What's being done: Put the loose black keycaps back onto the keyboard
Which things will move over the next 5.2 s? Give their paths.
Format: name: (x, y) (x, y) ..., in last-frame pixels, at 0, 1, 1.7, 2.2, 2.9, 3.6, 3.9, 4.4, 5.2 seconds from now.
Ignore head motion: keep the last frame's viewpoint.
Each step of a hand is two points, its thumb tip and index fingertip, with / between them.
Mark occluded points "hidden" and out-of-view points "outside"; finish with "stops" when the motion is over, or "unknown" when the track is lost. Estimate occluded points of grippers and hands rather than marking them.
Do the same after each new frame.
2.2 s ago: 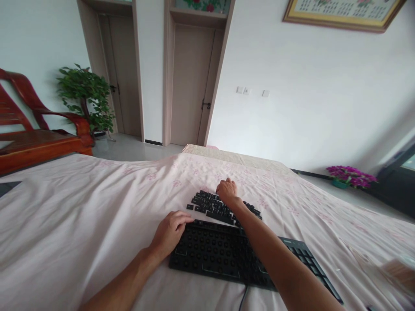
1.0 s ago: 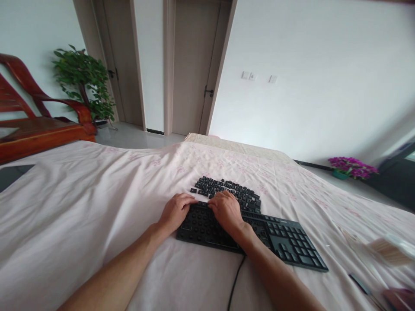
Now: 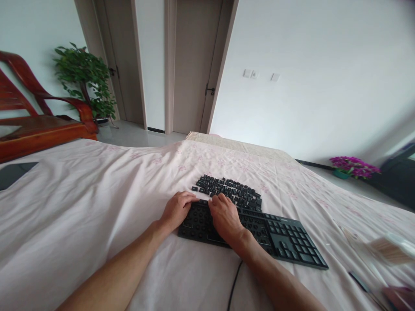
black keycap: (224, 179) (224, 179) (222, 175) (217, 204) stops
right hand: (213, 209)/(211, 208) (230, 179)/(226, 178) (223, 176)/(222, 176) (219, 204)/(216, 203) (218, 205)/(215, 208) (218, 206)/(217, 211) (221, 210)/(216, 210) (219, 204)/(216, 206) (220, 212)/(216, 211)

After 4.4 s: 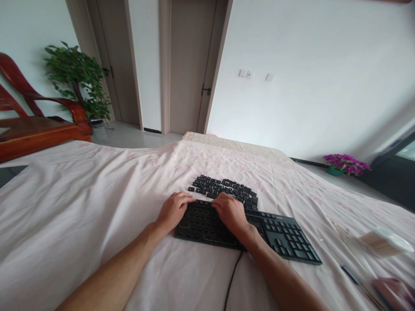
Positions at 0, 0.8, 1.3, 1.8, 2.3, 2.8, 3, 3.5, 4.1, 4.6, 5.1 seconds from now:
black keycap: hidden hidden hidden (225, 180) (222, 177) (219, 204) stops
right hand: (215, 203)/(212, 206) (216, 212)/(212, 210) (234, 185)/(228, 184) (228, 177)/(225, 179) (223, 177)/(222, 177) (223, 204)/(219, 205) (221, 205)/(219, 206) (223, 206)/(219, 211) (222, 205)/(221, 211) (223, 204)/(218, 207) (223, 205)/(219, 206)

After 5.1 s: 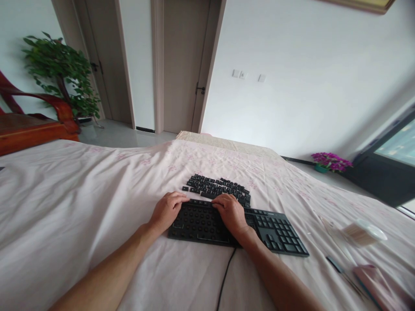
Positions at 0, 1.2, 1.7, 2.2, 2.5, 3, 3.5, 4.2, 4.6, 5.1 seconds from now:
black keycap: hidden hidden (222, 179) (220, 183) (218, 186) (219, 205) (218, 205) (217, 205) hidden hidden
left hand: (179, 202)/(190, 200) (179, 202)/(190, 201) (179, 202)/(191, 201) (179, 201)/(191, 200) (179, 202)/(190, 201) (179, 202)/(190, 201) (179, 202)/(190, 201) (179, 202)/(190, 201) (179, 202)/(190, 201) (174, 197)/(179, 188)
right hand: (216, 204)/(213, 204) (229, 190)/(221, 188) (225, 176)/(223, 178) unknown

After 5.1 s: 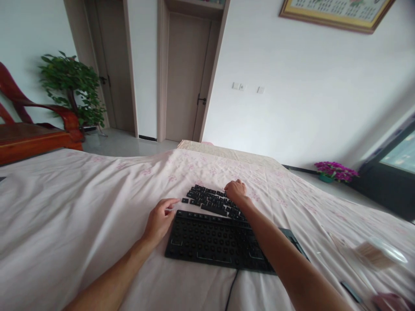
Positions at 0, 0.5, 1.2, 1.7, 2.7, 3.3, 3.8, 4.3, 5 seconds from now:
black keycap: (226, 193) (225, 190) (230, 206) (230, 221) (224, 221) (224, 222) hidden hidden hidden
left hand: (173, 210)/(179, 200) (174, 207)/(172, 195) (177, 207)/(175, 210) (177, 207)/(177, 205) stops
right hand: (228, 190)/(225, 191) (226, 189)/(225, 190) (234, 207)/(230, 204) (235, 222)/(231, 220) (227, 220)/(223, 220) (232, 228)/(220, 221) (239, 195)/(233, 193) (233, 191)/(230, 192) (227, 196)/(225, 193)

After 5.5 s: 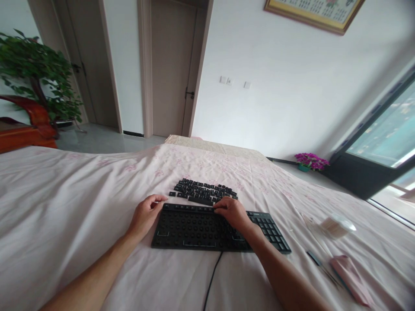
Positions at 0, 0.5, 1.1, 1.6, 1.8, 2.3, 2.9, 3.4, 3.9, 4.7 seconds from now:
right hand: (218, 209)/(214, 208) (218, 208)/(213, 209) (219, 209)/(213, 212) (217, 208)/(214, 212) (218, 208)/(215, 212) (219, 210)/(216, 214) (220, 215)/(212, 213) (226, 220)/(213, 208) (219, 209)/(215, 210) (218, 209)/(215, 212)

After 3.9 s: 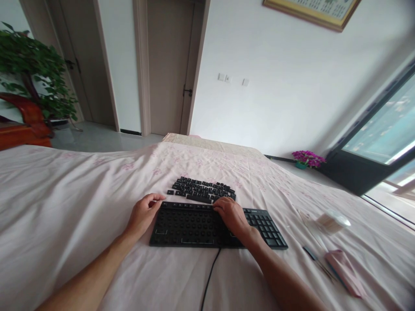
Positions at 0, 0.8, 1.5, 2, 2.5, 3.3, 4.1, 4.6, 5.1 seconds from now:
right hand: (217, 207)/(214, 208) (216, 207)/(213, 210) (217, 207)/(214, 209) (215, 208)/(213, 210) (218, 205)/(215, 206) (216, 206)/(213, 208) (216, 208)/(212, 211) (217, 216)/(210, 213) (224, 183)/(221, 184)

